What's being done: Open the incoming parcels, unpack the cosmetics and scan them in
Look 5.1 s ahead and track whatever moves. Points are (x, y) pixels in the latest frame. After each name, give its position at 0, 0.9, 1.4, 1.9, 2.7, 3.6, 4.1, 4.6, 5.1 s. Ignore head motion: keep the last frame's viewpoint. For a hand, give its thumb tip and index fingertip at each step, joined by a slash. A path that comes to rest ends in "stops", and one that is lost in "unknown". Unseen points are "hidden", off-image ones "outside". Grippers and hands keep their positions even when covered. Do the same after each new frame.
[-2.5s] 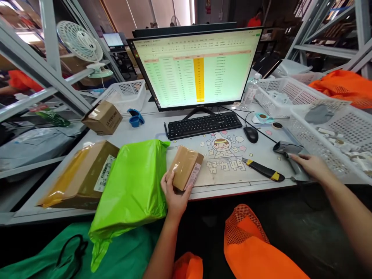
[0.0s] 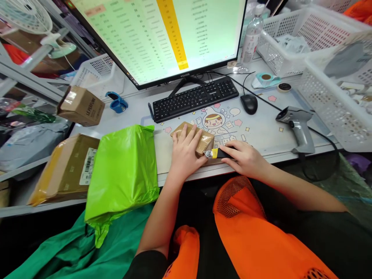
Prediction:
small brown cardboard box: (194, 139) (194, 139) (179, 141) (177, 153) (176, 155) (187, 152) (187, 152) (187, 149) (183, 150)
black and yellow utility knife: (220, 153) (230, 145) (237, 146) (214, 163) (230, 126) (202, 153) (203, 153) (239, 137) (247, 142)
left hand: (204, 155)/(202, 131) (207, 151)/(204, 132) (187, 157)/(178, 142) (190, 167)/(177, 151) (191, 165)/(175, 155) (199, 163)/(193, 154) (199, 163)/(193, 155) (203, 162)/(192, 154) (194, 162)/(188, 149)
right hand: (222, 159)/(217, 149) (232, 144)/(229, 135) (236, 149)/(233, 140) (216, 167)/(209, 157) (226, 134)/(223, 126) (205, 158)/(207, 152) (203, 158)/(210, 154) (238, 139)/(240, 133) (193, 166)/(178, 159)

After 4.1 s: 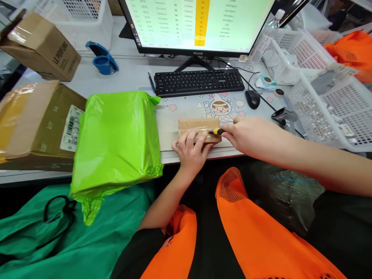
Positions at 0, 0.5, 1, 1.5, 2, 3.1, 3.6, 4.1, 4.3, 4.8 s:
small brown cardboard box: (199, 130) (199, 128) (196, 130) (197, 132) (215, 131) (211, 126) (220, 123) (216, 125) (221, 123) (230, 122)
black and yellow utility knife: (220, 132) (242, 126) (248, 131) stops
left hand: (211, 142)/(204, 134) (215, 141)/(205, 132) (204, 141)/(199, 127) (204, 136)/(208, 127) (207, 140)/(215, 133) (228, 145)/(226, 142) (207, 139)/(209, 134) (198, 138)/(202, 133) (201, 139)/(205, 133) (205, 140)/(214, 135)
right hand: (222, 135)/(224, 134) (243, 127)/(243, 123) (205, 144)/(198, 133) (210, 134)/(203, 131) (223, 134)/(214, 134) (229, 134)/(220, 140) (217, 142)/(211, 143) (327, 123)/(256, 114) (214, 146)/(208, 141) (208, 145)/(206, 146)

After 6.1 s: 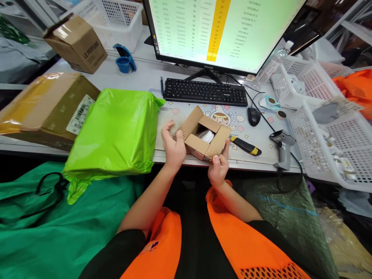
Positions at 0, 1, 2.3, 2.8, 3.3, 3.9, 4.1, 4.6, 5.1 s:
small brown cardboard box: (203, 136) (185, 136) (191, 114) (191, 114) (189, 114) (188, 115) (186, 115) (191, 114) (184, 113)
round white cosmetic jar: (206, 137) (206, 137) (228, 144) (226, 157) (237, 166) (238, 159) (239, 160) (240, 157) (217, 157)
round white jar lid: (206, 136) (206, 136) (230, 136) (226, 149) (235, 160) (237, 152) (238, 153) (240, 151) (218, 156)
left hand: (182, 130)/(181, 127) (179, 148)/(175, 148) (227, 142)/(235, 132) (210, 136)/(209, 139) (188, 108)/(191, 104) (189, 110)/(199, 100) (189, 112)/(200, 94) (198, 102)/(203, 99) (206, 143)/(215, 138)
right hand: (214, 156)/(210, 164) (212, 124)/(211, 130) (236, 132)/(218, 142) (226, 158)/(221, 146) (249, 170)/(233, 148) (250, 162)/(237, 142) (250, 162)/(236, 144) (249, 156)/(239, 142) (210, 165)/(219, 151)

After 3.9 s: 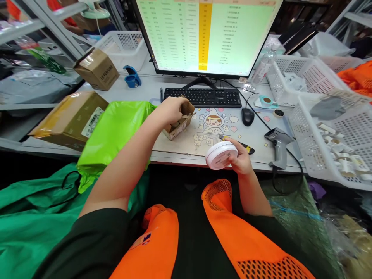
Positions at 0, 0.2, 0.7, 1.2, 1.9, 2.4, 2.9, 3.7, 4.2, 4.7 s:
round white cosmetic jar: (221, 156) (224, 157) (227, 155) (203, 155) (193, 166) (191, 163) (184, 169) (195, 157) (202, 166) (204, 153)
round white jar lid: (220, 150) (223, 151) (226, 149) (204, 154) (194, 164) (191, 162) (194, 178) (196, 156) (201, 162) (204, 151)
left hand: (179, 114)/(189, 105) (179, 116)/(189, 100) (183, 106)/(188, 103) (192, 142)/(203, 138) (184, 150)/(202, 151) (181, 150)/(198, 148) (181, 152)/(196, 161) (187, 148)/(202, 146) (204, 186)/(214, 172) (211, 184)/(217, 167)
right hand: (228, 158)/(222, 141) (231, 158)/(223, 143) (232, 153)/(227, 141) (195, 162)/(204, 149) (202, 164)/(207, 137) (187, 175)/(190, 142) (194, 195)/(182, 170) (191, 168)/(190, 147) (203, 150)/(191, 151) (209, 148)/(195, 144)

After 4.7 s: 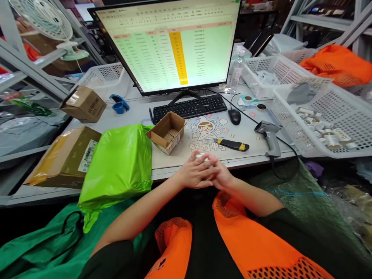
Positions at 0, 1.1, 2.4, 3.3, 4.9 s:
small brown cardboard box: (167, 133) (167, 133) (167, 133) (167, 133) (186, 129)
grey barcode scanner: (269, 136) (271, 135) (261, 134) (266, 135) (266, 135)
round white cosmetic jar: (203, 160) (204, 153) (187, 160) (185, 160) hidden
round white jar lid: (202, 158) (204, 149) (186, 157) (184, 156) hidden
left hand: (217, 188)/(218, 170) (204, 149)/(198, 148) (185, 162)/(184, 157) (184, 161)/(183, 157) (188, 149)/(172, 133)
right hand: (206, 154)/(193, 154) (266, 142)/(276, 142) (251, 125)/(254, 128) (204, 117)/(204, 111) (342, 192)/(342, 183)

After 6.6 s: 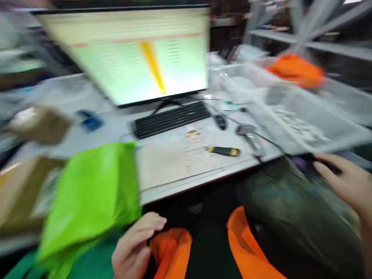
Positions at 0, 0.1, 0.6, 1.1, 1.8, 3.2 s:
grey barcode scanner: (250, 138) (250, 138) (250, 138) (252, 140) (228, 139) (249, 136)
lime green plastic mailer parcel: (93, 198) (93, 198) (87, 201) (121, 206) (124, 201) hidden
right hand: (310, 166)/(304, 154) (294, 164)/(289, 150) (251, 135)/(258, 133) (243, 140)/(249, 137) (224, 153)/(225, 143) (198, 137)/(199, 131)

